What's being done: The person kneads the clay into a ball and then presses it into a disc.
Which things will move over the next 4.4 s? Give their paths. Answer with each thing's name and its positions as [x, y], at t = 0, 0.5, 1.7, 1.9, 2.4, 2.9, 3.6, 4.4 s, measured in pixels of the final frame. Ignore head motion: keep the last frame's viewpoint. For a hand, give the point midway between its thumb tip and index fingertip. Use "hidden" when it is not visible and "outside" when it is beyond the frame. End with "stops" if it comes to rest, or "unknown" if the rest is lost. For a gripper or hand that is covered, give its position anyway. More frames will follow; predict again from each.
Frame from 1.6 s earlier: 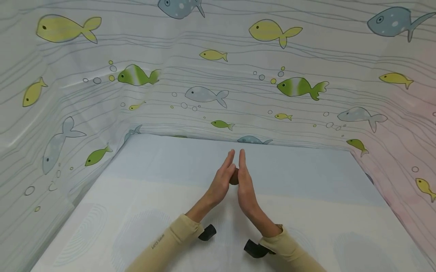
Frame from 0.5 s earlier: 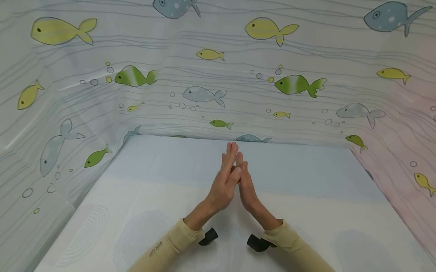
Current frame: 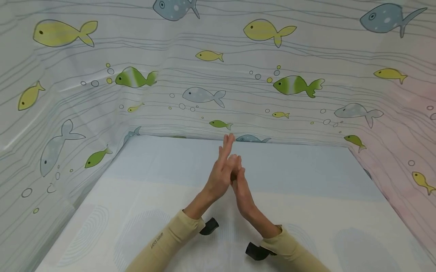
brown clay ball: [233, 174] [227, 174] [232, 174] [233, 173] [233, 173] [229, 173] [221, 173] [224, 172]
left hand: [230, 146] [224, 145] [226, 159] [227, 160] [227, 160] [223, 151] [216, 145] [218, 152]
right hand: [235, 162] [231, 164] [235, 153] [231, 154] [231, 166] [227, 159] [224, 161] [228, 156]

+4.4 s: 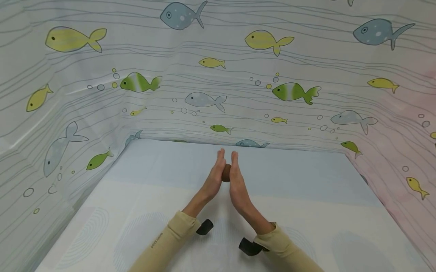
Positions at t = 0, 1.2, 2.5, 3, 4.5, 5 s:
brown clay ball: [226, 173] [235, 173] [224, 177] [222, 176] [236, 177] [234, 177]
left hand: [219, 155] [228, 164] [216, 145] [215, 149] [232, 164] [230, 160]
right hand: [230, 158] [242, 149] [226, 171] [226, 171] [239, 157] [237, 161]

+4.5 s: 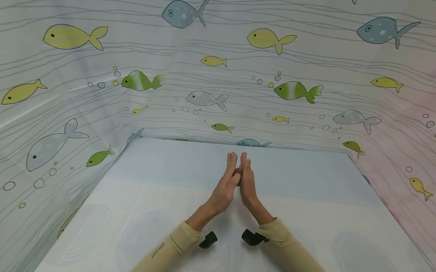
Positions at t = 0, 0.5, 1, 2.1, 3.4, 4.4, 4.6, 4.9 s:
brown clay ball: [238, 176] [235, 177] [232, 179] [227, 177] [237, 176] [233, 176] [230, 178] [226, 177]
left hand: [233, 164] [231, 159] [227, 154] [220, 154] [230, 168] [229, 159] [227, 155] [222, 151]
right hand: [240, 156] [238, 160] [232, 166] [229, 169] [242, 152] [234, 161] [231, 163] [227, 165]

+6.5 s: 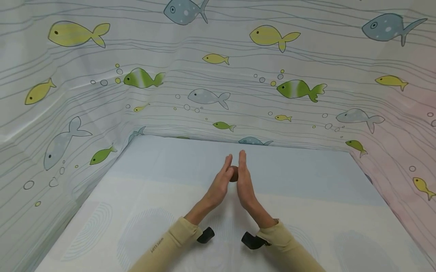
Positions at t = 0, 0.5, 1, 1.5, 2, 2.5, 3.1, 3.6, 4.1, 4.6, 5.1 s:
left hand: [228, 161] [232, 166] [235, 165] [231, 155] [227, 151] [228, 154] [231, 159] [232, 164] [234, 166] unknown
right hand: [231, 169] [235, 164] [238, 161] [231, 166] [233, 169] [237, 168] [240, 159] [240, 155] [237, 163] [234, 163] [233, 162]

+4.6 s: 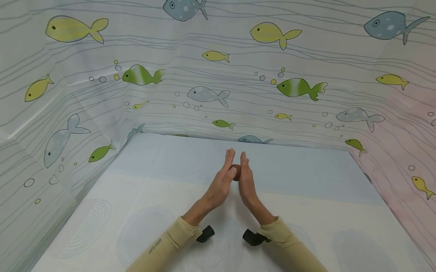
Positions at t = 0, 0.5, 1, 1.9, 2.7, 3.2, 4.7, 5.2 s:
brown clay ball: [236, 172] [229, 174] [224, 175] [231, 174] [236, 171] [236, 172] stops
right hand: [233, 161] [233, 160] [227, 171] [236, 160] [245, 151] [242, 157] [234, 167] [237, 159]

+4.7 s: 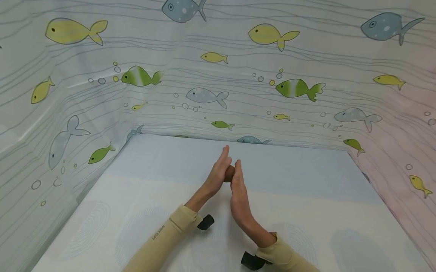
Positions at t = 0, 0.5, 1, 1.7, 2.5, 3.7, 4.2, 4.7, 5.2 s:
brown clay ball: [230, 174] [232, 173] [235, 172] [239, 171] [230, 174] [234, 175] [234, 172] [236, 172] [232, 173]
left hand: [225, 152] [229, 157] [231, 163] [233, 163] [224, 149] [228, 161] [229, 163] [230, 163] [227, 156]
right hand: [233, 168] [236, 160] [240, 152] [240, 156] [231, 167] [236, 159] [233, 159] stops

